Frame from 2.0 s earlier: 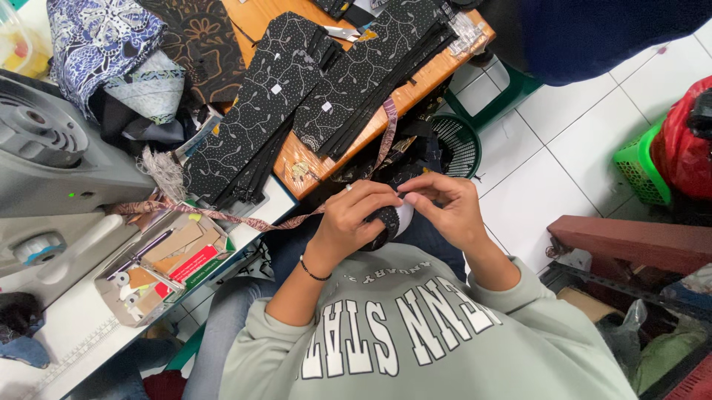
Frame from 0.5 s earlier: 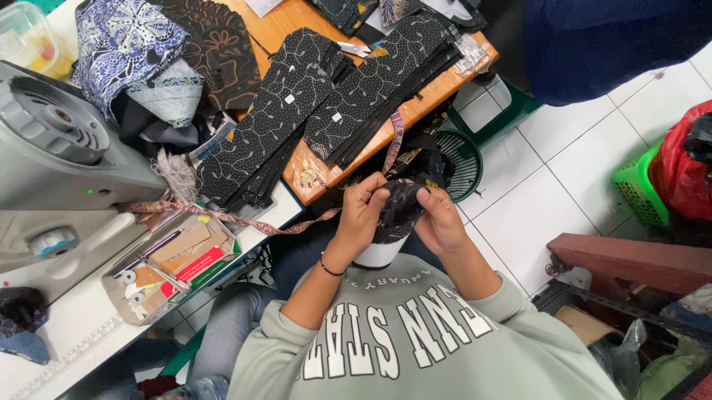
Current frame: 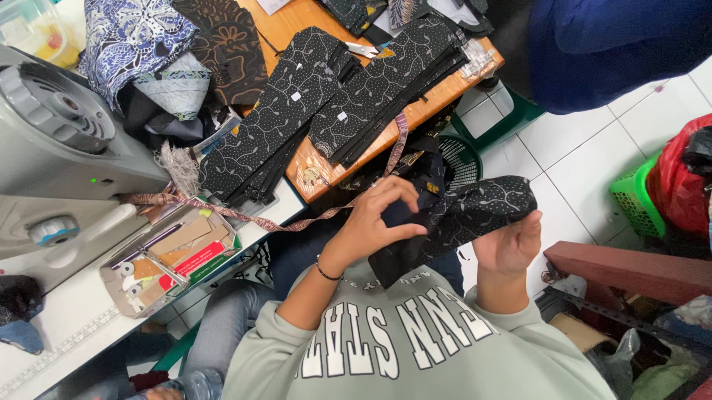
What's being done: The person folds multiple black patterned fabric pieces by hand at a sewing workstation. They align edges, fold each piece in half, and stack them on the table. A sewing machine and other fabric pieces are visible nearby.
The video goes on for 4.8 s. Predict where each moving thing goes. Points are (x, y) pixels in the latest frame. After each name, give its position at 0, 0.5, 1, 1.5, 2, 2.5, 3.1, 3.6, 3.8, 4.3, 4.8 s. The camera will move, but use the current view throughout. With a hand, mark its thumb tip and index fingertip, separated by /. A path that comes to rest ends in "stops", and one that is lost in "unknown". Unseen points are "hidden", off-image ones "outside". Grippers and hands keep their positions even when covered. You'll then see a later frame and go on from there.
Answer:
black patterned fabric piece: (462, 220) (442, 249) (381, 219) (377, 225) (372, 247) (388, 212) (403, 221) (400, 222) (398, 212) (369, 186) (396, 177)
left hand: (422, 229)/(409, 208) (360, 181)/(348, 168) (374, 206)/(378, 196) (383, 213)/(384, 205) (386, 228)/(386, 220) (367, 179)/(360, 172) (345, 178)/(367, 172) (354, 179)/(377, 183) (369, 193)/(374, 180) (319, 161)/(322, 145) (339, 169)/(347, 165)
right hand: (539, 214)/(500, 190) (535, 283)/(518, 292) (399, 209)/(399, 196) (395, 212)/(397, 205) (390, 231)/(395, 223) (393, 180)/(387, 174) (392, 196)/(388, 212) (393, 191)/(385, 198) (407, 193)/(396, 183) (400, 204)/(410, 196) (437, 184)/(442, 194)

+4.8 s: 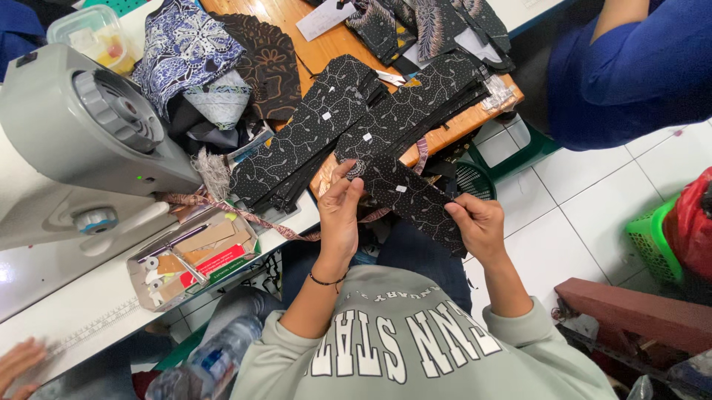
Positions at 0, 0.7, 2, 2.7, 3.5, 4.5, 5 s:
black patterned fabric piece: (409, 196) (389, 178) (380, 127) (392, 114) (388, 127) (344, 132) (357, 134)
left hand: (356, 184)/(364, 181) (326, 162)/(328, 168) (354, 167)/(337, 142) (370, 195)/(370, 191) (347, 170)/(347, 180) (337, 158)/(352, 167) (350, 162)/(357, 183)
right hand: (448, 204)/(453, 214) (456, 182)/(462, 178) (380, 132)/(373, 98) (434, 134)/(428, 133) (394, 92)/(397, 94) (389, 162)/(383, 152) (401, 140)/(388, 138)

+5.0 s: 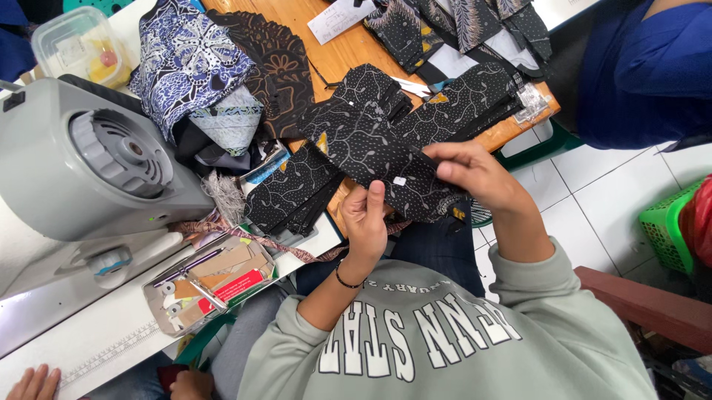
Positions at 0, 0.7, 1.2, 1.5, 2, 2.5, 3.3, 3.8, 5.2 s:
black patterned fabric piece: (384, 156) (433, 153) (443, 124) (430, 128) (429, 128) (434, 129) (436, 124) (434, 127) (432, 131)
small white sticker: hidden (430, 216) (404, 150) (392, 146) (399, 151) stops
left hand: (376, 187)/(382, 208) (419, 207)/(420, 213) (368, 173)/(359, 155) (360, 169)/(352, 155) (361, 170)/(354, 158) (361, 172)/(357, 162) (364, 182)/(356, 163) (363, 201)/(350, 171) (362, 190)/(359, 166)
right hand: (437, 171)/(419, 161) (447, 119)/(446, 109) (487, 98)/(501, 85) (479, 104)/(515, 72) (670, 79)/(704, 61) (416, 181)/(403, 163) (412, 173)/(401, 152) (413, 171)/(405, 153) (426, 155)/(422, 150)

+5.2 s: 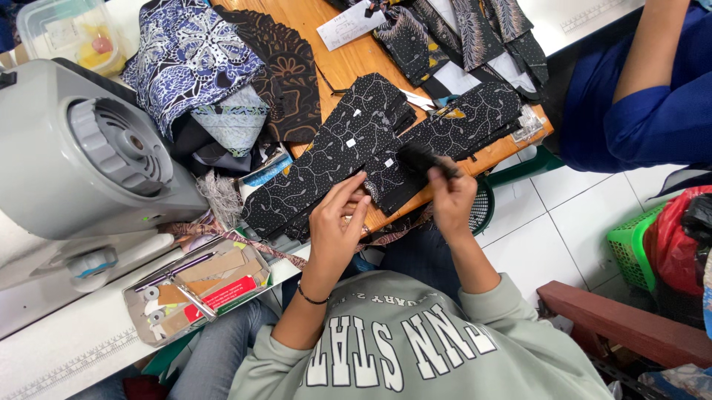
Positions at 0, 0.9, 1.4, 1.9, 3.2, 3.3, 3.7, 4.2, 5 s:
black patterned fabric piece: (439, 144) (470, 132) (485, 129) (457, 135) stops
left hand: (366, 198)/(365, 172) (386, 200)/(388, 176) (385, 196)/(393, 170) (383, 189)/(369, 157) (391, 215)/(372, 178) (390, 215)/(373, 177) (395, 194)/(392, 169) stops
right hand: (429, 167)/(425, 161) (485, 150)/(475, 141) (496, 156)/(479, 152) (432, 195)/(422, 178) (429, 188)/(422, 172) (427, 186)/(421, 172) (410, 173)/(398, 150) (412, 175)/(385, 141) (411, 168)/(389, 138)

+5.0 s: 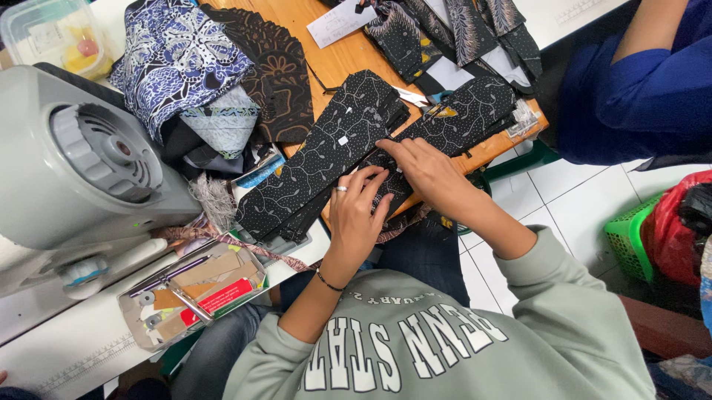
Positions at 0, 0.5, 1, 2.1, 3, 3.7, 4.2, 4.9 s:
small white sticker: (398, 170) (398, 170) (400, 168) (406, 184) (400, 185) (402, 170) stops
left hand: (390, 197)/(385, 173) (392, 196)/(386, 173) (391, 196)/(387, 173) (405, 188)/(399, 187) (397, 191)/(390, 187) (394, 191)/(398, 169) (388, 205)/(398, 174) (396, 209)/(397, 171)
right hand: (406, 169)/(382, 140) (412, 168)/(400, 149) (407, 169)/(407, 162) (424, 200)/(416, 176) (407, 182)/(411, 177) (401, 171)/(407, 172) (421, 167)/(420, 161) (423, 192)/(409, 168)

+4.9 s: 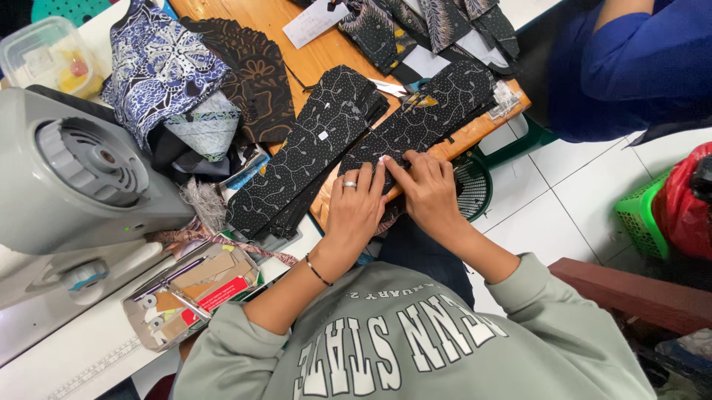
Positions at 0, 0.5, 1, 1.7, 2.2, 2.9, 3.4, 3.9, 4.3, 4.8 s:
black patterned fabric piece: (301, 150) (301, 150) (302, 142) (336, 165) (295, 156) (295, 156) hidden hidden hidden hidden
black patterned fabric piece: hidden hidden hidden (298, 140) (304, 130) (349, 156) (357, 152) hidden hidden hidden
black patterned fabric piece: hidden hidden hidden hidden hidden (314, 131) (316, 149) (373, 156) stops
left hand: (383, 198)/(379, 161) (388, 198)/(376, 159) (320, 185)/(312, 158) (324, 206)/(324, 200) (311, 163)/(306, 155) (326, 175)/(325, 177) (338, 186)/(337, 168) (343, 181)/(340, 173) (338, 186)/(340, 169) (342, 185)/(340, 175)
right hand: (407, 179)/(390, 157) (404, 180)/(389, 154) (407, 147)/(390, 139) (369, 111)/(361, 94) (343, 107)/(329, 58) (377, 151)/(372, 149) (346, 100)/(343, 78) (376, 119)/(368, 123) (349, 111)/(345, 87) (353, 115)/(358, 96)

